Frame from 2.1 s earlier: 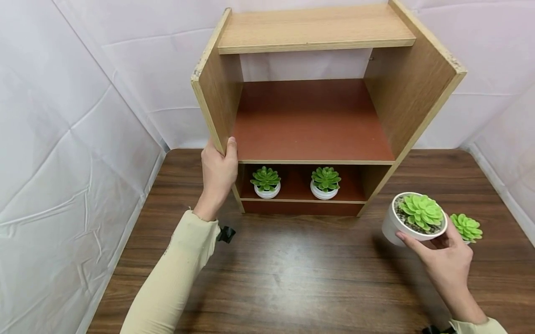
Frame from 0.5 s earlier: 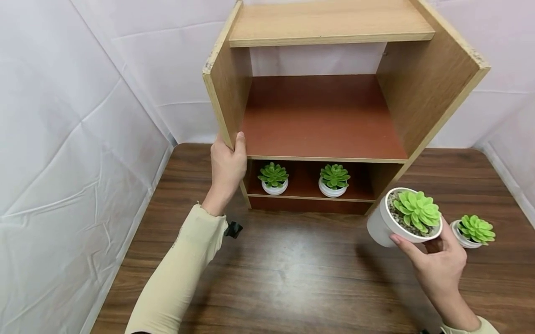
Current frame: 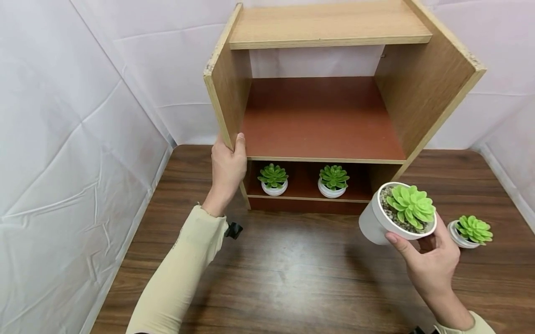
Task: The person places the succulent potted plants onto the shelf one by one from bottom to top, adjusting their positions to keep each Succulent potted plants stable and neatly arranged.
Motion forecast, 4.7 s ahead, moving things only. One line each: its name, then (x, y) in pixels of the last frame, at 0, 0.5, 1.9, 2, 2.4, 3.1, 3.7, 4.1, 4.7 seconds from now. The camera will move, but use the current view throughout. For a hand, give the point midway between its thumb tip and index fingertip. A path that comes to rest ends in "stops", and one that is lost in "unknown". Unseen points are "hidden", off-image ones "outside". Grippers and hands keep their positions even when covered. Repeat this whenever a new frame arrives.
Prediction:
succulent in large white pot: (398, 213) (394, 211) (364, 193) (364, 192) (363, 185) (357, 179) (354, 171) (348, 162) (340, 156)
right hand: (397, 215) (394, 214) (366, 196) (366, 194) (364, 188) (357, 181) (354, 174) (349, 165) (340, 157)

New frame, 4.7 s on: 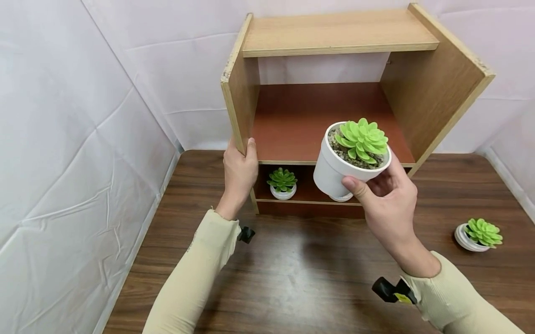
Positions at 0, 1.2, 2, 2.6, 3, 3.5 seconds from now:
succulent in large white pot: (352, 159) (333, 137) (328, 127) (313, 123) (305, 121) (296, 120)
right hand: (352, 160) (332, 139) (325, 127) (310, 122) (304, 121) (295, 120)

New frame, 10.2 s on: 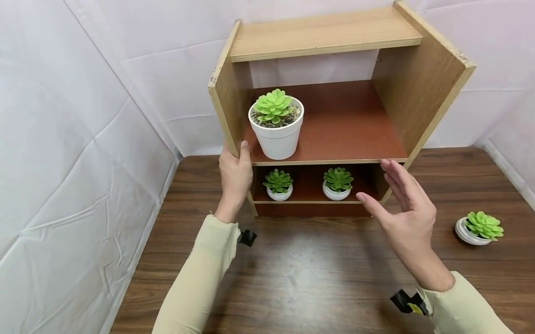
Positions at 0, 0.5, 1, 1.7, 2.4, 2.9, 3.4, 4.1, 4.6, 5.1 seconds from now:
right hand: (370, 177) (393, 180) (416, 184) (438, 195) (455, 197) (470, 205) (478, 212) (479, 224) (472, 226) (466, 223)

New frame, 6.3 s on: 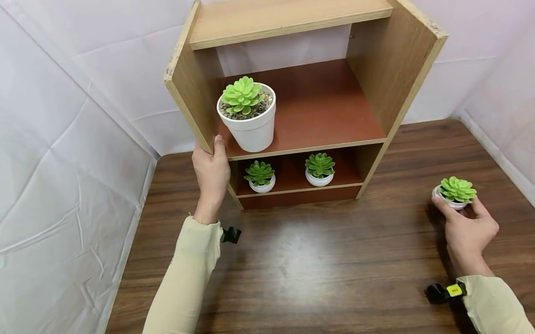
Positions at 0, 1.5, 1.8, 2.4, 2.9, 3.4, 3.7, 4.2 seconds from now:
succulent in small white ribbed pot: (455, 193) (431, 183) (425, 181) (417, 175) (409, 169) (399, 163) (393, 160) (373, 149)
right hand: (442, 192) (423, 185) (419, 183) (410, 176) (405, 170) (397, 164) (394, 160) (378, 148)

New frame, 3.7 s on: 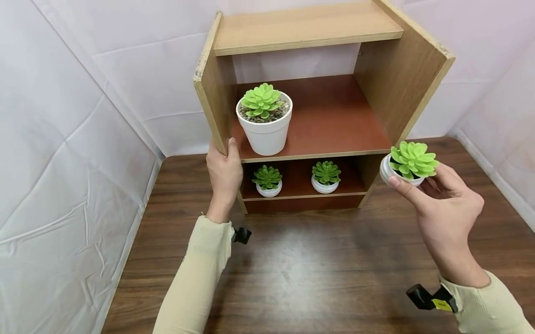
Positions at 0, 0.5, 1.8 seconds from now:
succulent in small white ribbed pot: (408, 164) (395, 153) hidden
right hand: (402, 168) (387, 156) unknown

